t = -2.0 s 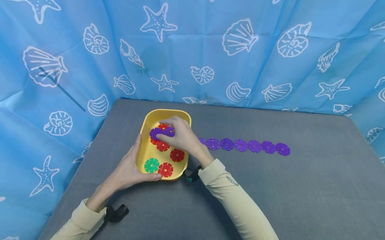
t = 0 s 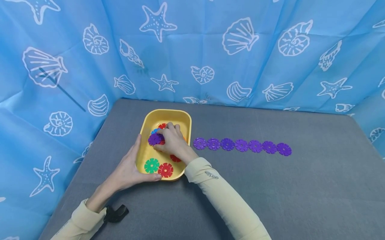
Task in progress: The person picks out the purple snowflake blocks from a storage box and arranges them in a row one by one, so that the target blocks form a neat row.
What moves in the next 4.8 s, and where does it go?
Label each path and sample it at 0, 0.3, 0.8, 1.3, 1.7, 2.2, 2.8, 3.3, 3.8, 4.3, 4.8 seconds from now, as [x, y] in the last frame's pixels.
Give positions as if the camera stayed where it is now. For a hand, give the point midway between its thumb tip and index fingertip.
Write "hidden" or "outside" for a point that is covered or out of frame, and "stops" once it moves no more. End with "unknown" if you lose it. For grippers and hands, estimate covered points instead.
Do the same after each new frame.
purple snowflake block: [155, 139] [156, 140] [157, 141] [156, 138] [155, 139] [154, 142] [160, 143] [174, 142] [199, 140] [225, 140] [257, 139]
right hand: [159, 140] [159, 140] [160, 142] [158, 140] [157, 141] [156, 144] [164, 145] [177, 144] [202, 141] [229, 140] [260, 139]

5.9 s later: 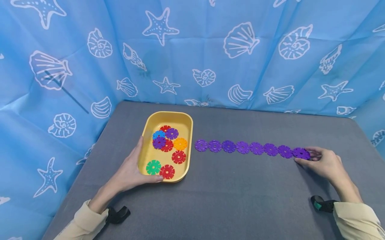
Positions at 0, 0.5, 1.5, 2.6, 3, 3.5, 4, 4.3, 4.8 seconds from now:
right hand: [306, 155] [306, 154] [295, 141] [209, 125] [179, 120] [153, 122] [153, 130] [158, 138] [160, 143]

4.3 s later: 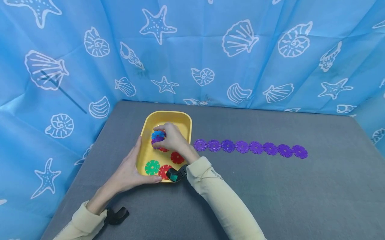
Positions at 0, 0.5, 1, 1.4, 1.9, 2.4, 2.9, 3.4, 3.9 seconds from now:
purple snowflake block: [158, 142] [158, 142] [158, 143] [158, 143] [158, 144] [157, 139] [154, 138] [158, 139] [169, 139]
right hand: [156, 138] [159, 143] [159, 145] [160, 146] [160, 146] [158, 140] [154, 140] [159, 139] [170, 140]

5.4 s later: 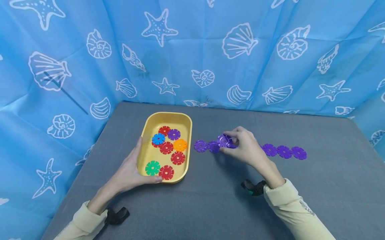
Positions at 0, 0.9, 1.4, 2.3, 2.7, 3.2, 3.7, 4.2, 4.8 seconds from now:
purple snowflake block: [224, 141] [257, 145] [285, 145] [316, 154] [315, 154] stops
right hand: [226, 141] [259, 145] [286, 146] [322, 152] [320, 153] [321, 154] [319, 152] [298, 135] [248, 120]

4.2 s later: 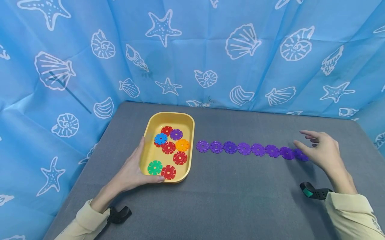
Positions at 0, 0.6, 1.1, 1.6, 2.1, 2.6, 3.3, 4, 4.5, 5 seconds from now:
purple snowflake block: [176, 135] [176, 135] [176, 135] [176, 135] [176, 135] [174, 134] [173, 136] [169, 141] stops
right hand: [301, 137] [251, 121] [213, 119] [177, 121] [168, 124] [172, 131] [174, 139] [170, 143] [169, 146] [167, 146]

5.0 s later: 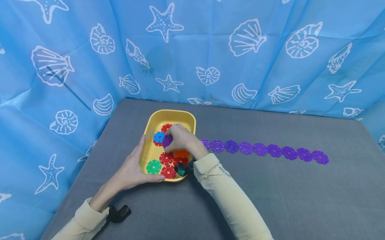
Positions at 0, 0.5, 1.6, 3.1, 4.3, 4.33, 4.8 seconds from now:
purple snowflake block: [168, 141] [167, 138] [165, 133] [213, 133] [286, 142] [289, 143] [315, 149]
right hand: [167, 145] [168, 141] [165, 136] [213, 133] [289, 143] [291, 143] [317, 148]

